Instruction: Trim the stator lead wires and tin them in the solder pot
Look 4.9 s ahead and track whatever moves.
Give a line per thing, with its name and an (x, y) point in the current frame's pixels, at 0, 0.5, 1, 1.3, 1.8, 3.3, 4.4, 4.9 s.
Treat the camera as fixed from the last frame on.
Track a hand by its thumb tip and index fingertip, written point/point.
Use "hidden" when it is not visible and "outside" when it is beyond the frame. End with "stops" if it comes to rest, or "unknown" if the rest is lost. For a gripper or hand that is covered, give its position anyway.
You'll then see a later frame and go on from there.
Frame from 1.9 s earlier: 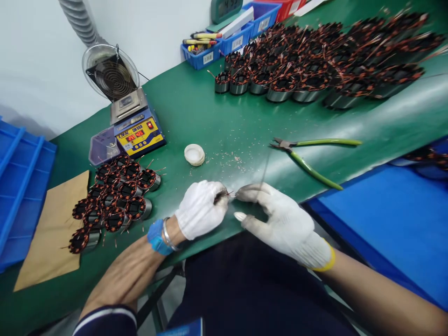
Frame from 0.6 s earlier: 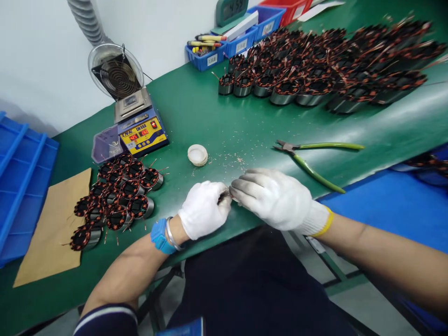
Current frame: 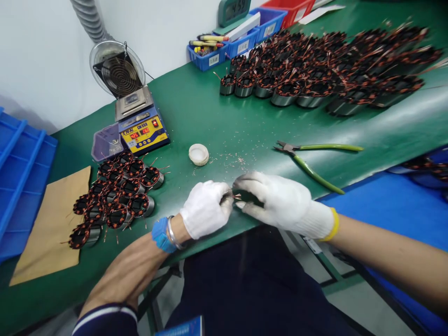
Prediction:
copper-wound motor stator: (225, 199) (224, 199) (224, 198) (224, 197) (225, 198) (222, 203) (213, 203) (224, 203)
left hand: (225, 197)/(228, 202) (225, 198)/(227, 201) (225, 197)/(226, 201) (225, 196)/(226, 200) (225, 197)/(228, 201) (223, 204)/(231, 184) (231, 219)/(202, 206) (223, 214)/(221, 197)
right hand: (240, 196)/(234, 194) (235, 195)/(235, 204) (235, 194)/(236, 206) (247, 197)/(233, 196) (240, 197)/(235, 194) (238, 214)/(232, 200) (214, 180)/(223, 186) (225, 191)/(239, 191)

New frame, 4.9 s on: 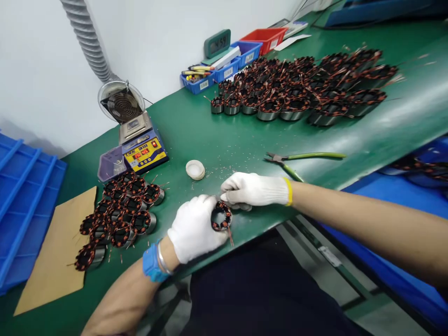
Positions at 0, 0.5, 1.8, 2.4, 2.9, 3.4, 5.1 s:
copper-wound motor stator: (221, 217) (216, 217) (222, 218) (220, 209) (215, 207) (205, 201) (201, 212)
right hand: (220, 205)/(234, 204) (241, 215)/(248, 225) (241, 209)/(230, 194) (246, 189)/(253, 188) (265, 187)/(274, 152) unknown

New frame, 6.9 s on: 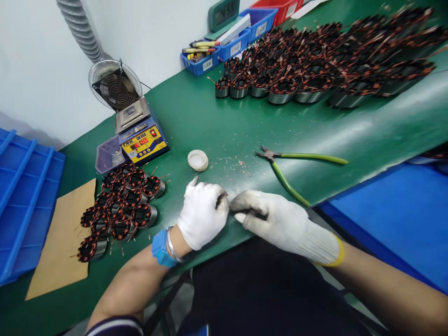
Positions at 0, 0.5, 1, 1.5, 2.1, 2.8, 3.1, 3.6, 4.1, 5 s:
copper-wound motor stator: (221, 201) (222, 202) (221, 201) (223, 203) (223, 202) (223, 202) (223, 202) (223, 201) (216, 197) (224, 211)
left hand: (220, 197)/(223, 202) (221, 199)/(224, 204) (221, 199)/(225, 204) (223, 199)/(225, 205) (224, 199)/(226, 204) (222, 198)/(224, 203) (223, 198)/(225, 202) (223, 198)/(224, 202) (216, 193)/(220, 193) (222, 209)/(230, 204)
right hand: (239, 209)/(231, 205) (239, 200)/(232, 195) (242, 202)/(230, 196) (238, 201)/(231, 195) (238, 200)/(229, 198) (234, 196)/(231, 201) (237, 197)/(232, 196) (234, 196)/(231, 194) (256, 184)/(258, 184) (233, 206)/(235, 210)

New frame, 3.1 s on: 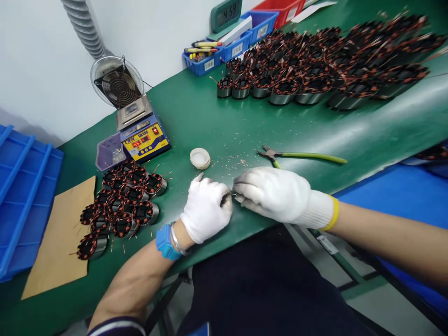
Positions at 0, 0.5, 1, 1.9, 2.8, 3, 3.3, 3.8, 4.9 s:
left hand: (224, 196)/(226, 200) (224, 196)/(226, 200) (218, 191)/(221, 191) (224, 206)/(232, 201) (222, 198)/(227, 201) (225, 199)/(227, 203) stops
right hand: (239, 195)/(233, 194) (236, 194)/(232, 192) (258, 182)/(259, 182) (235, 203)/(237, 207) (243, 200)/(230, 195) (234, 196)/(234, 203) (241, 201)/(232, 196) (242, 199)/(232, 199) (237, 197)/(236, 204)

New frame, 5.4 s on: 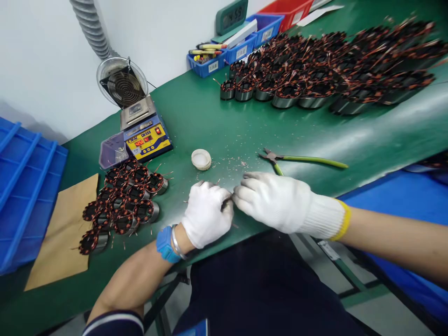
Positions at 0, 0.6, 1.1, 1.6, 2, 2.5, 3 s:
right hand: (247, 192)/(245, 198) (234, 204)/(231, 207) (236, 204)/(236, 208) (236, 197)/(237, 207) (238, 199)/(235, 205) (238, 199)/(236, 208) (239, 199)/(239, 209)

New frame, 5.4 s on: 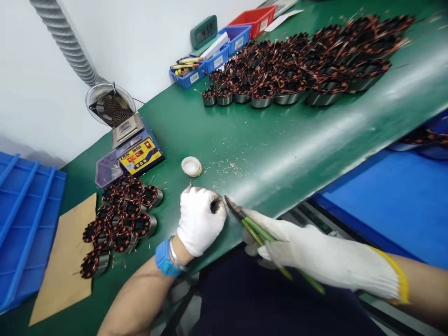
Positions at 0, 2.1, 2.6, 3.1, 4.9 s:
copper-wound motor stator: (215, 205) (210, 199) (211, 198) (211, 200) (202, 198)
green-handled wire cutters: (258, 231) hidden hidden (248, 212) (249, 213)
left hand: (215, 201)/(217, 208) (209, 197)/(213, 198) (209, 196)/(213, 199) (210, 197)/(214, 201) (208, 199)/(201, 187)

